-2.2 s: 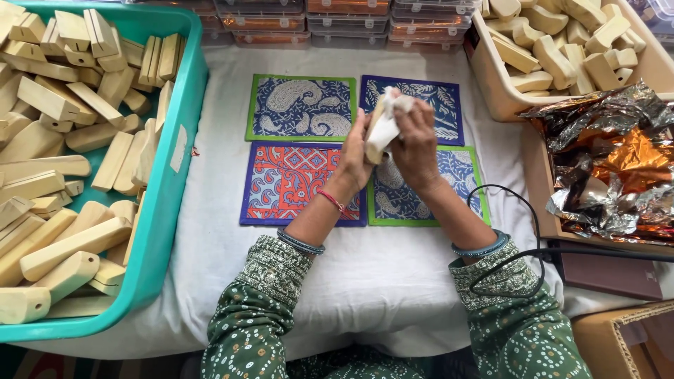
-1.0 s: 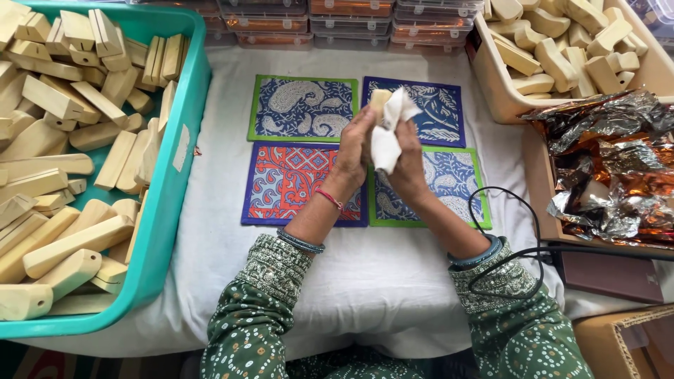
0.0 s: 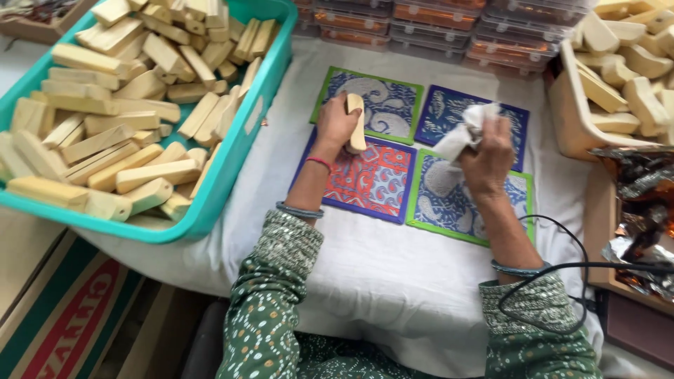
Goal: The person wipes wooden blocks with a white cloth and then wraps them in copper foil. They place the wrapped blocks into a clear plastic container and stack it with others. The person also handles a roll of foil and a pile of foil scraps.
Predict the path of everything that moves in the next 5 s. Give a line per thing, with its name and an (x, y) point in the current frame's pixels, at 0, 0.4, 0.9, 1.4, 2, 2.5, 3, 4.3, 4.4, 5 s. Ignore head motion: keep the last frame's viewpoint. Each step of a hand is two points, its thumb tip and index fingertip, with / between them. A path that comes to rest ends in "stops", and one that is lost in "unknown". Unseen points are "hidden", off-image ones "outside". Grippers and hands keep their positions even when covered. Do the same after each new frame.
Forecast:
slotted wooden block: (199, 115) (199, 115) (205, 108) (212, 101) (192, 47) (440, 98) (432, 112) (424, 117) (419, 114) (430, 152)
white cloth: (463, 135) (469, 142) (464, 143) (467, 147) (471, 148) (504, 94) (428, 131) (430, 125) (427, 128) (450, 117)
left hand: (362, 109)/(351, 94) (357, 131)/(353, 100) (242, 34)/(230, 29) (209, 118)/(201, 108) (204, 57)/(176, 47) (447, 93)/(450, 84) (405, 96)/(438, 104) (413, 121)/(431, 122) (402, 114)/(424, 123) (427, 124)/(442, 123)
right hand: (459, 141)/(476, 121) (477, 151)/(479, 125) (460, 152)/(464, 140) (476, 157)/(473, 142) (475, 163)/(474, 145) (492, 115)/(500, 93) (428, 148)/(426, 130) (425, 150)/(428, 129) (423, 155)/(422, 133) (451, 137)/(451, 126)

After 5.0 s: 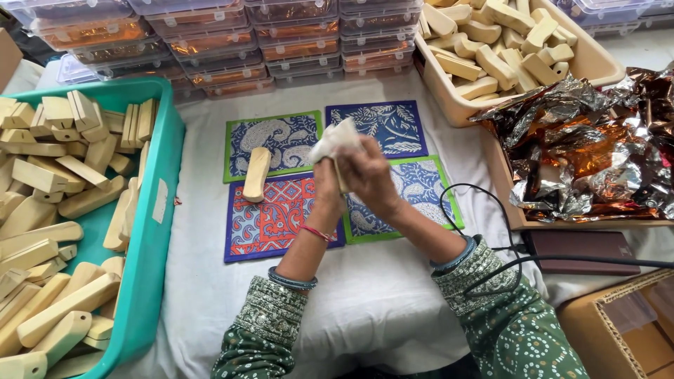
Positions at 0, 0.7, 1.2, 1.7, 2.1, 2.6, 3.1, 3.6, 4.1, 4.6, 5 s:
slotted wooden block: (340, 172) (363, 168) (360, 161) (342, 137) (334, 159) (316, 140) (342, 141) (342, 160) (317, 146) (336, 138) (334, 141)
white cloth: (336, 140) (355, 117) (367, 110) (333, 148) (339, 126) (313, 158) (343, 143) (350, 128) (340, 152) (338, 162) (330, 171)
left hand: (326, 149)/(339, 142) (353, 149)/(370, 149) (356, 146)/(368, 154) (304, 136)/(336, 123) (301, 135)/(333, 126) (281, 136)/(316, 123) (322, 137)/(344, 134) (321, 136)/(351, 135) (301, 131)/(317, 129) (322, 133)/(337, 128) (321, 135)/(335, 130)
right hand: (345, 157)/(341, 147) (357, 137)/(355, 127) (368, 128)/(365, 120) (335, 168)/(331, 157) (347, 154)/(335, 143) (328, 186)/(319, 177) (331, 162)/(343, 151) (360, 147)/(348, 130) (348, 171)/(341, 171) (332, 175)/(332, 165) (333, 178)/(331, 164)

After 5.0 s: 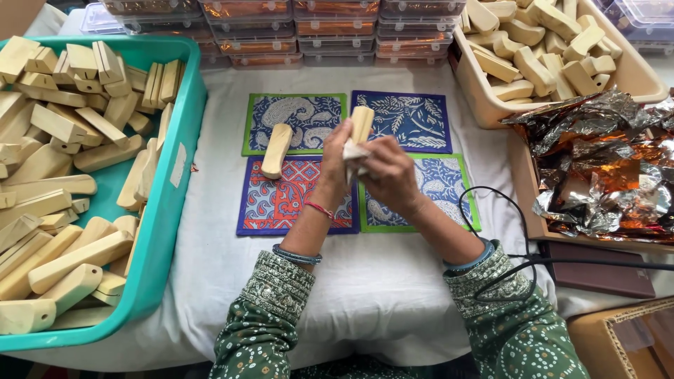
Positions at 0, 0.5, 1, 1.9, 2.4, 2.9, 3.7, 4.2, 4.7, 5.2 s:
slotted wooden block: (360, 128) (379, 147) (367, 131) (350, 132) (360, 150) (361, 133) (331, 134) (367, 156) (312, 116) (252, 117)
white cloth: (355, 158) (400, 131) (371, 139) (361, 153) (379, 121) (361, 146) (349, 163) (393, 126) (402, 118) (417, 118)
left hand: (348, 121)/(363, 117) (394, 144)/(392, 147) (358, 121)/(369, 114) (341, 119)/(342, 103) (364, 126)/(372, 123) (341, 117)/(362, 126) (315, 114)/(323, 100) (364, 121)/(383, 135) (318, 104)/(310, 96) (264, 113)/(248, 113)
right hand: (357, 165)/(358, 152) (399, 121)/(393, 121) (371, 146)/(369, 132) (356, 168)/(352, 150) (375, 139)/(374, 115) (360, 163)/(352, 148) (348, 175)/(351, 162) (397, 138)/(400, 112) (399, 130)/(394, 126) (419, 131)/(413, 125)

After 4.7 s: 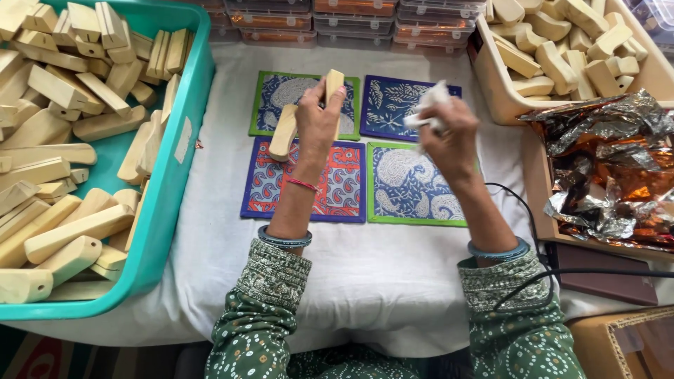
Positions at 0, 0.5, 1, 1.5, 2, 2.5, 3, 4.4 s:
slotted wooden block: (334, 97) (269, 92) (351, 107) (393, 130) (396, 110) (392, 142) (357, 122) (288, 113)
white cloth: (430, 107) (444, 109) (431, 113) (417, 118) (395, 128) (425, 113) (371, 152) (470, 101)
left hand: (341, 84)/(333, 75) (283, 89)/(266, 87) (343, 83)/(356, 87) (395, 105)/(406, 105) (369, 95)/(391, 94) (394, 108)/(408, 105) (343, 104)/(348, 109) (281, 104)/(277, 93)
right hand: (425, 121)/(420, 116) (444, 123)/(438, 116) (431, 130)/(424, 112) (418, 134)/(409, 113) (393, 158)/(381, 139) (425, 134)/(413, 115) (378, 170)/(362, 155) (471, 112)/(467, 98)

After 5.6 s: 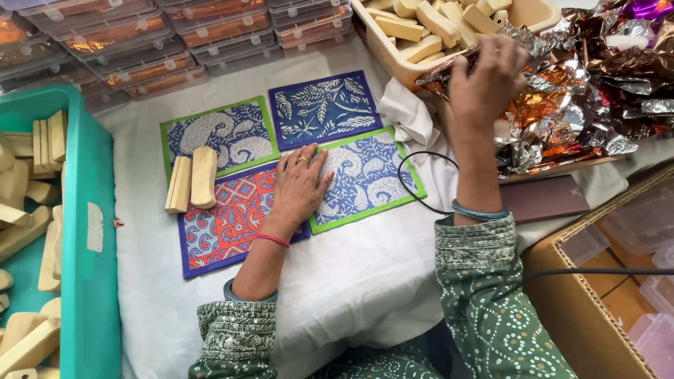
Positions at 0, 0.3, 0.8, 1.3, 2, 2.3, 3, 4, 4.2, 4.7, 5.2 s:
silver and copper foil sheet: hidden hidden hidden (457, 67) (430, 42) (346, 86) (307, 188) (312, 168) (306, 162) (306, 173) (295, 164)
left hand: (331, 174)/(324, 150) (330, 173)/(322, 151) (399, 120)/(387, 94) (426, 71)/(421, 72) (397, 51)/(391, 64) (275, 74)/(283, 66) (255, 162)/(256, 158) (311, 175)/(289, 143) (294, 173)/(274, 139) (320, 176)/(302, 146) (315, 177)/(301, 146)
right hand: (459, 58)/(473, 42) (482, 99)/(498, 78) (483, 77)/(490, 71) (467, 86)/(480, 73) (437, 98)/(439, 75) (442, 94)/(451, 75) (318, 168)/(317, 139) (342, 156)/(346, 160) (341, 156)/(345, 158) (343, 157)/(348, 163) (315, 174)/(308, 158)

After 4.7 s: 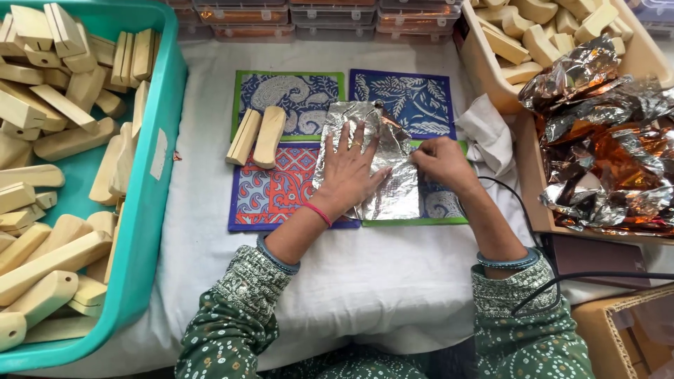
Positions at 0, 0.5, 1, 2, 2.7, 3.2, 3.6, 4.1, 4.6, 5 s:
curved wooden block: (269, 137) (269, 137) (269, 137) (364, 111) (370, 122) (370, 125) (378, 130) (375, 129) (376, 143) (377, 150)
silver and copper foil sheet: (372, 161) (365, 149) (367, 152) (373, 163) (376, 168) (373, 166) (374, 169) (372, 172) (369, 181) (367, 184)
left hand: (389, 168)/(377, 133) (377, 168)/(374, 133) (408, 186)/(391, 141) (409, 185)/(391, 141) (406, 182)/(381, 157) (388, 169)/(372, 168) (360, 140)/(358, 122) (361, 139)/(356, 111) (359, 144)/(360, 127) (357, 142)/(367, 110)
right hand: (414, 156)/(415, 164) (388, 164)/(385, 147) (379, 135)/(375, 117) (371, 124)/(361, 95) (375, 134)/(372, 113) (375, 134)/(373, 116) (388, 112)/(389, 98) (396, 117)/(394, 114) (404, 143)/(398, 138) (400, 153)/(398, 149)

